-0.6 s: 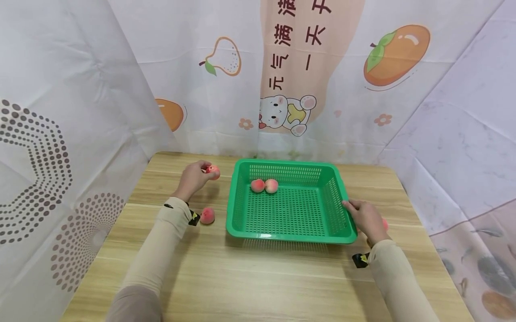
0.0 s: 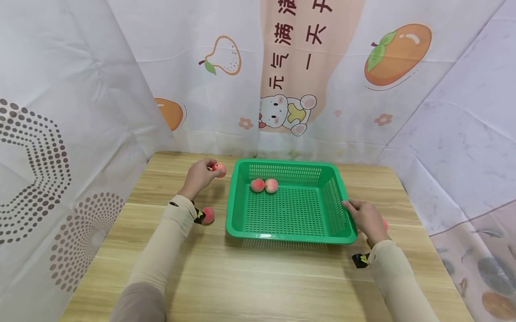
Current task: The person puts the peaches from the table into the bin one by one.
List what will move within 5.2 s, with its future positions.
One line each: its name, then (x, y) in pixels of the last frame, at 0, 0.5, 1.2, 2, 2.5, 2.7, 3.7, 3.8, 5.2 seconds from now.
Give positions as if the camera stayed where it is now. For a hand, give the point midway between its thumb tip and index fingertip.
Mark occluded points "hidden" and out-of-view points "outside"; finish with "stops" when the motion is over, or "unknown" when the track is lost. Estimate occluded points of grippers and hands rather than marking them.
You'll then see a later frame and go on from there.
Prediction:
pink peach: (219, 170) (230, 168) (241, 168) (248, 167) (255, 171) (257, 174) (260, 195) stops
left hand: (224, 167) (235, 165) (247, 164) (253, 164) (261, 170) (263, 173) (262, 193) stops

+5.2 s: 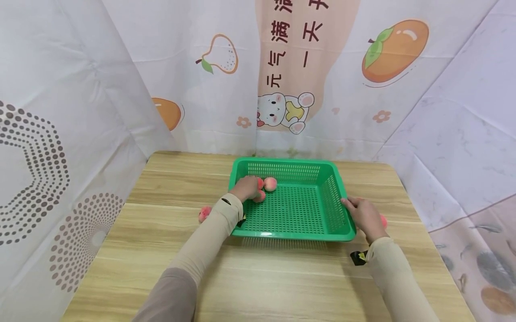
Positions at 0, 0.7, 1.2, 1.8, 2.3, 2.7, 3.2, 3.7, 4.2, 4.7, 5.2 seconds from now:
left hand: (262, 195) (266, 186) (264, 180) (259, 177) (256, 174) (252, 172) (244, 170) (236, 170) (230, 175) (228, 178) (222, 185)

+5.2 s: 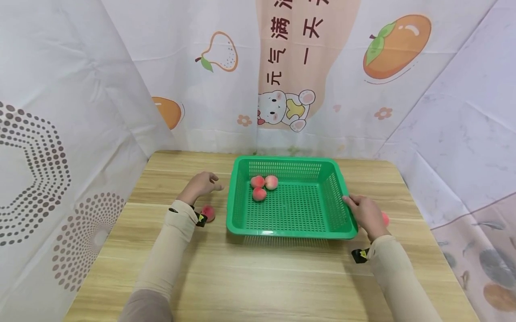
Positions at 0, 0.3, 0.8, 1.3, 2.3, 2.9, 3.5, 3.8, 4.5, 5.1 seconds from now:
pink peach: (208, 214) (208, 214) (208, 214) (208, 214) (208, 215) (210, 214) (210, 209) (210, 204) (209, 193) (209, 180)
left hand: (223, 184) (221, 186) (215, 193) (211, 205) (213, 213) (214, 211) (215, 205) (213, 201) (212, 190) (211, 178)

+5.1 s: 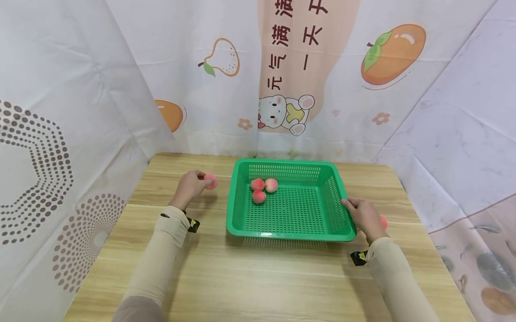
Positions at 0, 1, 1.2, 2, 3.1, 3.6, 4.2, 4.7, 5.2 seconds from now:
pink peach: (210, 182) (219, 169) (222, 167) (239, 163) (260, 164) (265, 168) (269, 176) (271, 184) (272, 189)
left hand: (212, 180) (223, 166) (226, 165) (244, 161) (265, 163) (271, 168) (275, 176) (278, 185) (275, 191)

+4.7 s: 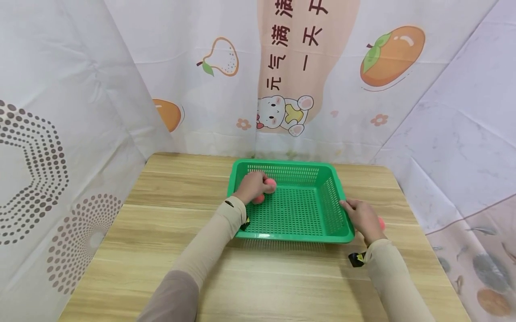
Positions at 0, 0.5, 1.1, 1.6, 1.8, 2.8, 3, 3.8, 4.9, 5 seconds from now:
pink peach: (269, 185) (271, 191) (271, 196) (271, 197) (270, 197) (273, 206) stops
left hand: (277, 186) (273, 192) (274, 197) (274, 197) (274, 195) (271, 187) (275, 180) (270, 165) (260, 164) (257, 164)

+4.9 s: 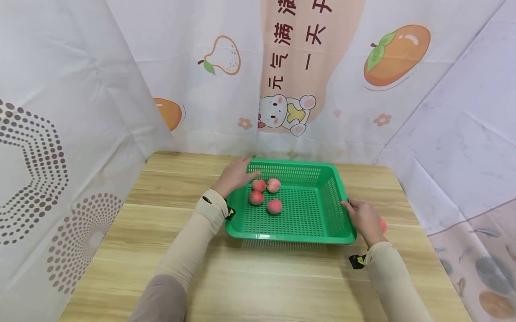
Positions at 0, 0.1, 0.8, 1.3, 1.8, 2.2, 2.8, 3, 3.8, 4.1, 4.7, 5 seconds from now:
left hand: (262, 164) (258, 164) (241, 171) (237, 177) (238, 183) stops
right hand: (351, 201) (351, 201) (351, 201) (351, 201) (352, 201) (351, 201) (351, 202) (351, 202) (353, 200) (364, 194) (377, 196) (379, 204)

